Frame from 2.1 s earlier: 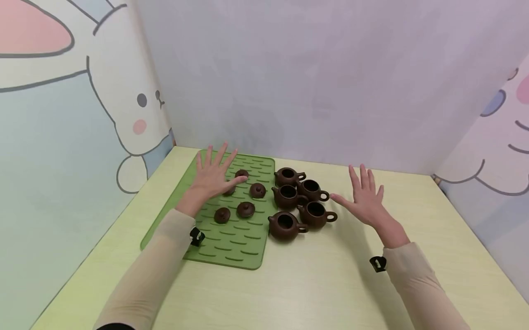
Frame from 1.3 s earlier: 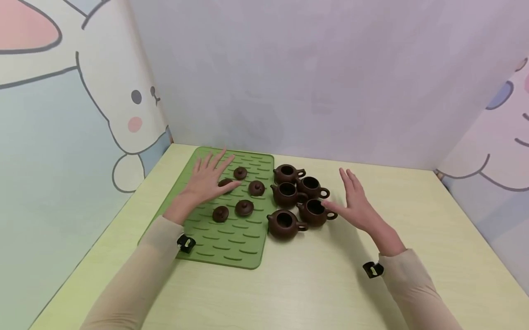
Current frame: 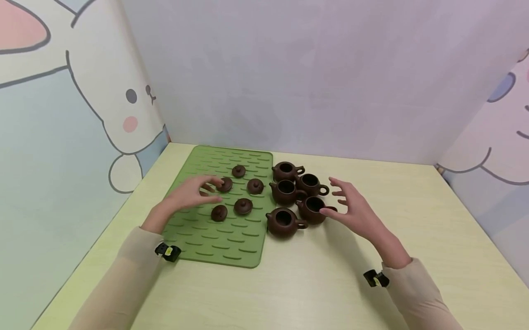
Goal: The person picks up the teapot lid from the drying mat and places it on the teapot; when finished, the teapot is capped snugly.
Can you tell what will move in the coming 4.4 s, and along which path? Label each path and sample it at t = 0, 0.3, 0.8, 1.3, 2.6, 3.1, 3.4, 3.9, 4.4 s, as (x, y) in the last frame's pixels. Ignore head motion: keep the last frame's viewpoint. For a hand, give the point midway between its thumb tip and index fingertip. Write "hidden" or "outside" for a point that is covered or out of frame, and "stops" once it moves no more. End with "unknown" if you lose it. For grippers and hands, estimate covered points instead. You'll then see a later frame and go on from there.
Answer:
brown clay teapot lid: (219, 213) (219, 213) (219, 213) (219, 214) (232, 209) (244, 208) (253, 209) (269, 210) (281, 215)
left hand: (220, 193) (219, 199) (218, 209) (218, 212) (230, 206) (244, 207) (252, 207) (269, 208) (283, 212)
right hand: (327, 195) (323, 199) (319, 208) (313, 219) (307, 226) stops

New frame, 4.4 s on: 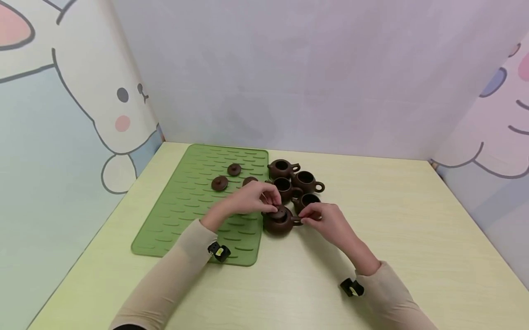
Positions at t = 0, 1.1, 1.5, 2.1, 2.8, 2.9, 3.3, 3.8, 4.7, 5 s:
brown clay teapot lid: (240, 206) (240, 206) (240, 206) (240, 206) (240, 206) (240, 206) (240, 206) (240, 206) (244, 202) (249, 199)
left hand: (278, 210) (277, 212) (270, 209) (257, 206) (247, 204) (247, 204) (243, 202) (240, 202) (244, 199) (249, 196)
right hand: (303, 222) (307, 218) (313, 215) (320, 210) (327, 205) (328, 204) (330, 204) (328, 206) (324, 207) (324, 207)

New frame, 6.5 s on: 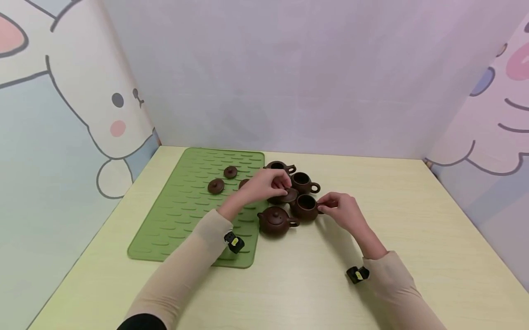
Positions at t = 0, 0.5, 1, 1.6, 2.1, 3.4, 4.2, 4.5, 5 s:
brown clay teapot lid: (288, 194) (302, 198) (306, 203) stops
brown clay teapot lid: (216, 186) (216, 186) (216, 186) (216, 186) (216, 186) (216, 187) (218, 184) (227, 179) (252, 173)
left hand: (289, 191) (303, 195) (310, 201) (306, 201) (291, 188) (219, 176) (216, 180) (225, 174) (251, 169)
right hand: (320, 208) (320, 207) (320, 210) (321, 201) (312, 192) (297, 191) stops

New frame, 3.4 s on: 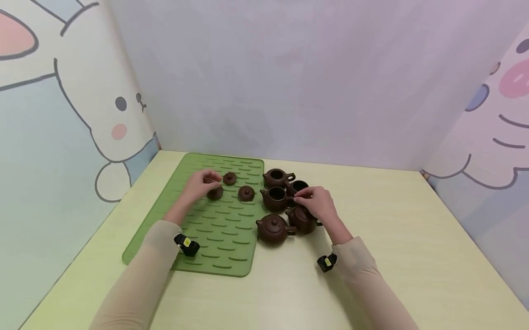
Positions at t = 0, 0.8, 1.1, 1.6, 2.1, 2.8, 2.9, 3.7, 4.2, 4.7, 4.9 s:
brown clay teapot lid: (215, 192) (217, 190) (226, 185) (251, 180) (274, 185) (277, 192) stops
brown clay teapot lid: (246, 193) (246, 193) (246, 193) (246, 193) hidden hidden hidden (246, 194) (247, 193) (262, 178) (276, 174)
left hand: (218, 182) (215, 186) (224, 180) (251, 176) (274, 183) (275, 186) (270, 182) (247, 190) (247, 191) (262, 176) (275, 174)
right hand: (296, 199) (296, 200) (296, 200) (296, 199) (296, 200) (302, 195) (307, 191) (313, 196) stops

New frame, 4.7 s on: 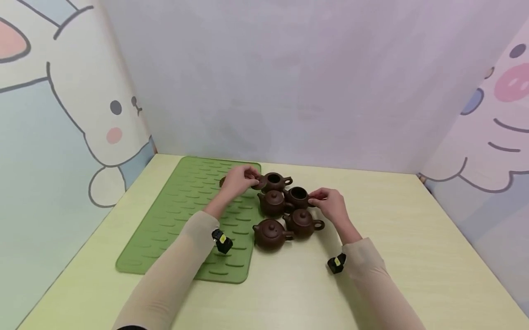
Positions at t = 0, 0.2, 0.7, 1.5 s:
brown clay teapot lid: (260, 182) (274, 179) (294, 187) (301, 193)
left hand: (259, 180) (272, 179) (296, 184) (301, 189)

